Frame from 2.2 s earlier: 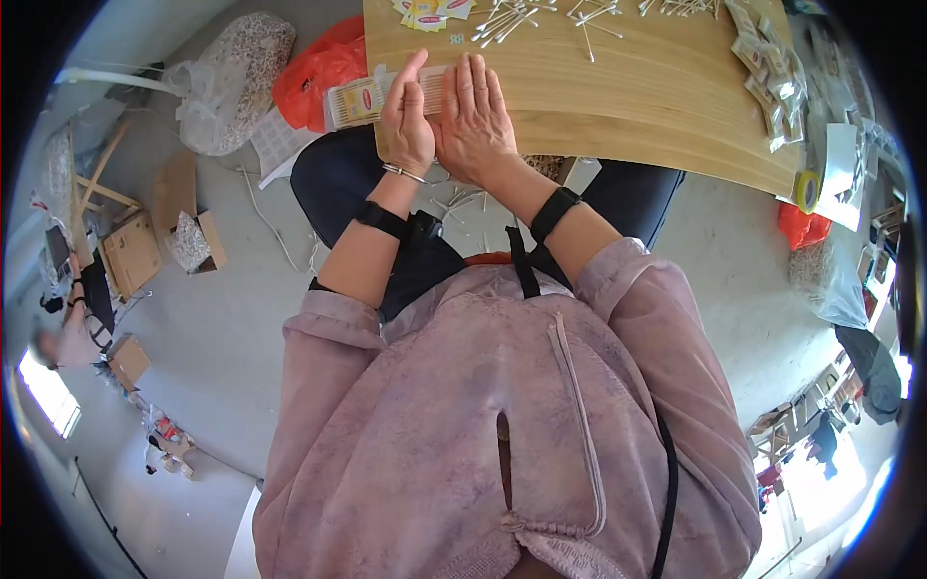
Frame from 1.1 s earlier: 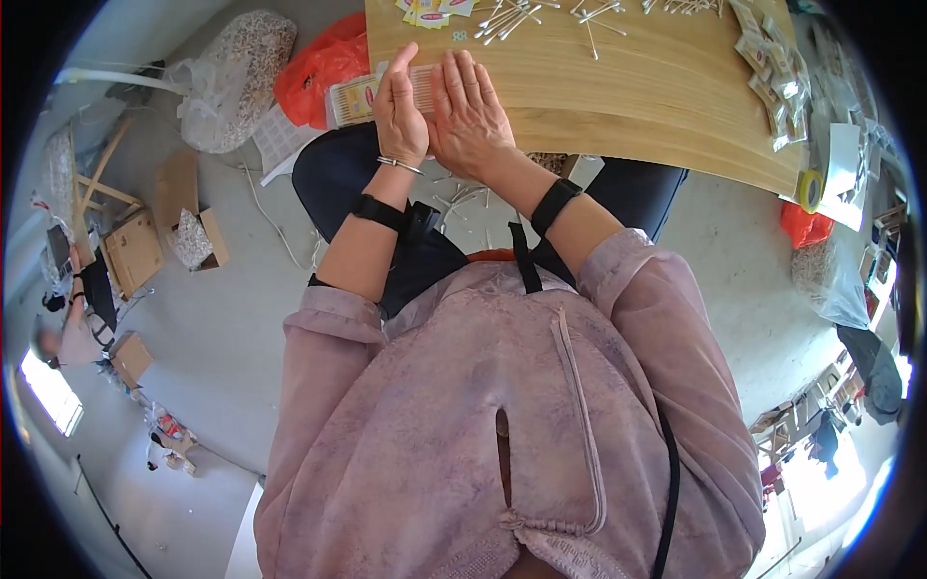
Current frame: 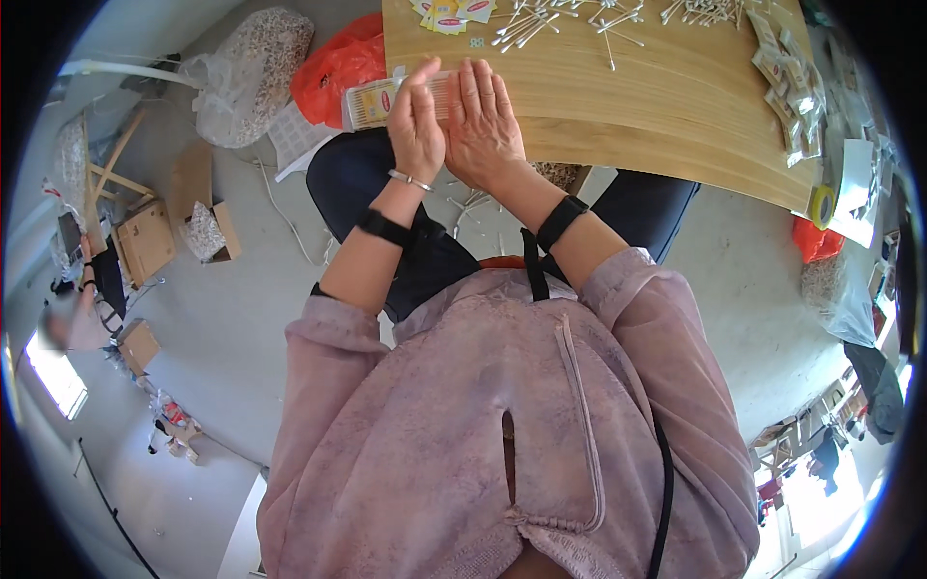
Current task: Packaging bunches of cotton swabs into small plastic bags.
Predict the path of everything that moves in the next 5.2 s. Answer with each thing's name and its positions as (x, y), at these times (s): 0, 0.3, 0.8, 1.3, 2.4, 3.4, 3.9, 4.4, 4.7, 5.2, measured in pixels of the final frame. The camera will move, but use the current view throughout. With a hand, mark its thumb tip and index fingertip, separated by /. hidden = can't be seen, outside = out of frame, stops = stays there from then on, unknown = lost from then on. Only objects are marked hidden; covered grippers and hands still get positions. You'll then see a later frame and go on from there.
small clear plastic bag with yellow label: (372, 103) (381, 102) (388, 105) (395, 103) (391, 102) (375, 96) (382, 96) stops
bunch of cotton swabs: (445, 96) (446, 97) (413, 101) (404, 102) (402, 98) (394, 89) stops
left hand: (417, 85)/(432, 68) (350, 86)/(346, 72) (361, 86)/(369, 76) (369, 86)/(373, 73) (382, 71)/(384, 66) (398, 92)/(414, 105) (390, 84)/(395, 83) (400, 92)/(404, 93) (411, 96)/(421, 103) (401, 89)/(402, 86)
right hand: (438, 126)/(457, 75) (431, 130)/(454, 74) (408, 137)/(430, 77) (408, 135)/(424, 76) (399, 98)/(409, 46) (407, 85)/(401, 49) stops

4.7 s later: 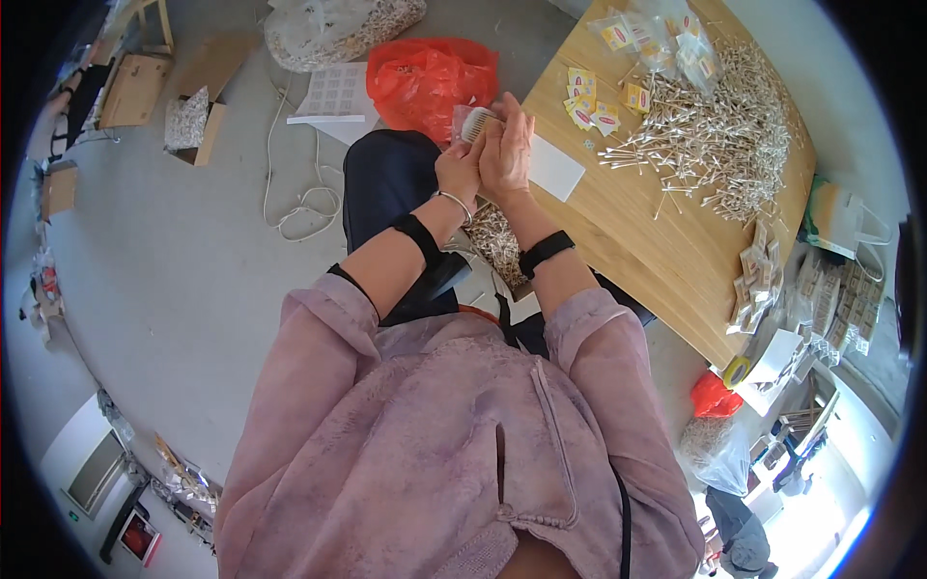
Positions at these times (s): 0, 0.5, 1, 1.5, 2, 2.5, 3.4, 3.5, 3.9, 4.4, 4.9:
small clear plastic bag with yellow label: (472, 124) (473, 123) (473, 124) (477, 124) (474, 121) (475, 124) (477, 118) (482, 119) (488, 123) stops
left hand: (484, 136)/(483, 146) (486, 126)/(483, 123) (488, 127)/(483, 123) (486, 128)/(486, 125) (479, 127)/(477, 126) (485, 133)/(482, 133) (482, 119)/(480, 125) (488, 120)/(487, 127) (488, 109)/(483, 115) (493, 106)/(484, 132) (489, 102)/(474, 119)
right hand: (496, 122)/(506, 98) (494, 121)/(510, 98) (495, 123)/(511, 97) (495, 124)/(507, 99) (497, 120)/(513, 98) (497, 118)/(505, 98) (497, 118)/(507, 96) (498, 120)/(508, 98) (498, 120)/(513, 99) (494, 131)/(525, 99) (489, 134)/(528, 99)

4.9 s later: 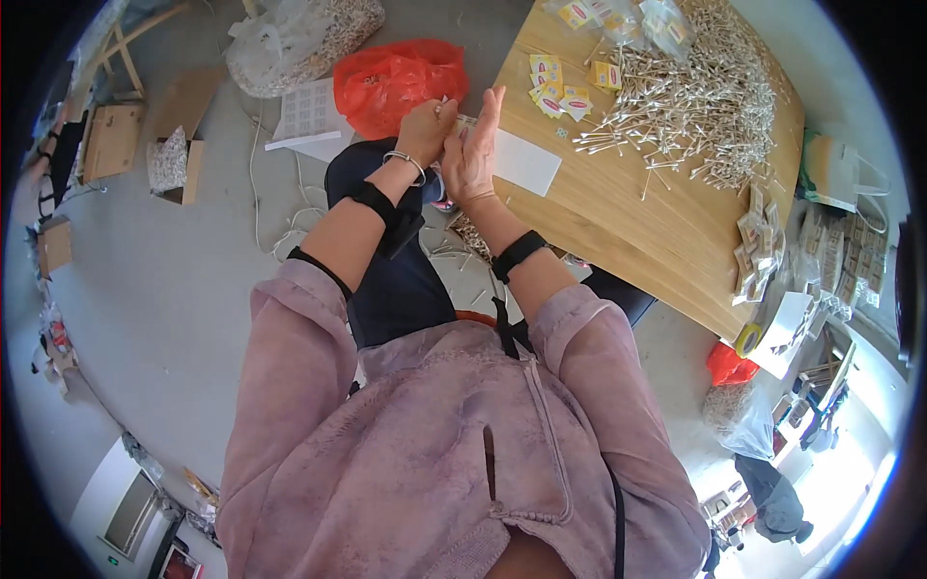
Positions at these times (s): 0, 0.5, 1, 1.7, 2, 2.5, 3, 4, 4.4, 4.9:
small clear plastic bag with yellow label: (462, 127) (464, 133) (459, 131) (438, 124) (405, 110) (469, 121) (551, 160) (561, 164) (580, 182) (608, 177)
bunch of cotton swabs: (462, 129) (464, 135) (459, 133) (438, 124) (405, 110) (467, 121) (549, 160) (558, 162) (575, 180) (604, 172)
left hand: (456, 103)/(445, 121) (458, 102)/(446, 117) (455, 101)/(443, 119) (445, 96)/(423, 112) (416, 83)/(392, 102) (456, 79)/(435, 99) (557, 110)/(537, 128) (554, 101)/(555, 134) (586, 123)/(577, 152) (593, 114)/(587, 126)
right hand: (459, 136)/(493, 94) (452, 154)/(498, 118) (446, 139)/(494, 106) (412, 134)/(472, 98) (374, 125)/(436, 82) (519, 93)/(505, 80) (599, 153)/(587, 112) (598, 178)/(580, 162) (613, 194)/(598, 191) (650, 198)/(633, 185)

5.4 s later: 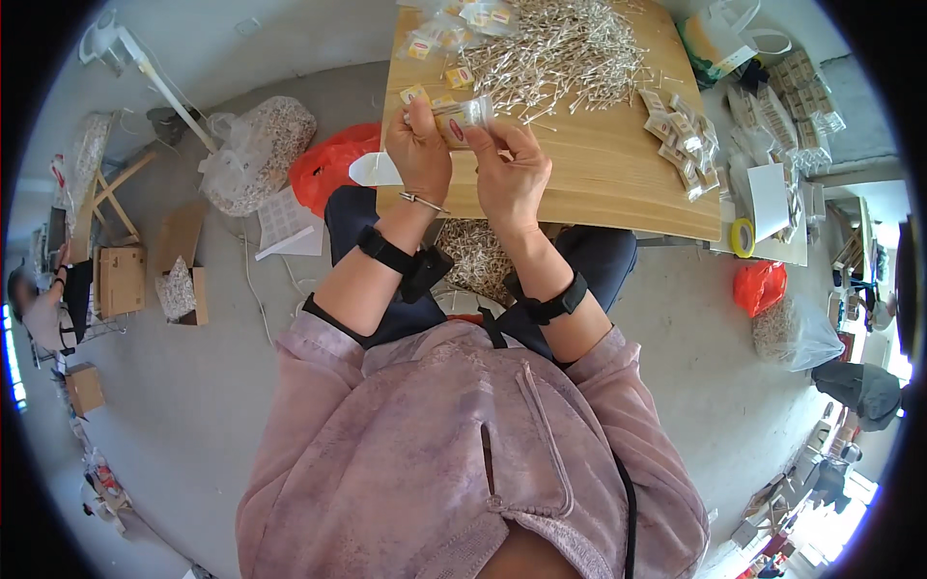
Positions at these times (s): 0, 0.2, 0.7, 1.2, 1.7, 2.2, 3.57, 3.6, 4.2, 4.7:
small clear plastic bag with yellow label: (461, 123) (463, 125) (495, 160) (488, 169) (486, 177) (489, 171) (495, 185) (495, 187) (497, 186) (498, 179)
left hand: (417, 98)/(434, 114) (463, 116)/(454, 103) (494, 164)/(495, 145) (490, 176)/(492, 158) (486, 179)/(482, 172) (490, 167)/(493, 166) (493, 195)/(492, 196) (495, 197)/(492, 196) (493, 191)/(490, 191) (480, 185)/(491, 176)
right hand: (469, 134)/(479, 128) (489, 132)/(491, 120) (502, 164)/(500, 149) (502, 172)/(502, 164) (493, 179)/(497, 175) (496, 168)/(499, 170) (502, 191)/(506, 193) (503, 194)/(507, 195) (500, 189)/(503, 188) (508, 186)/(508, 178)

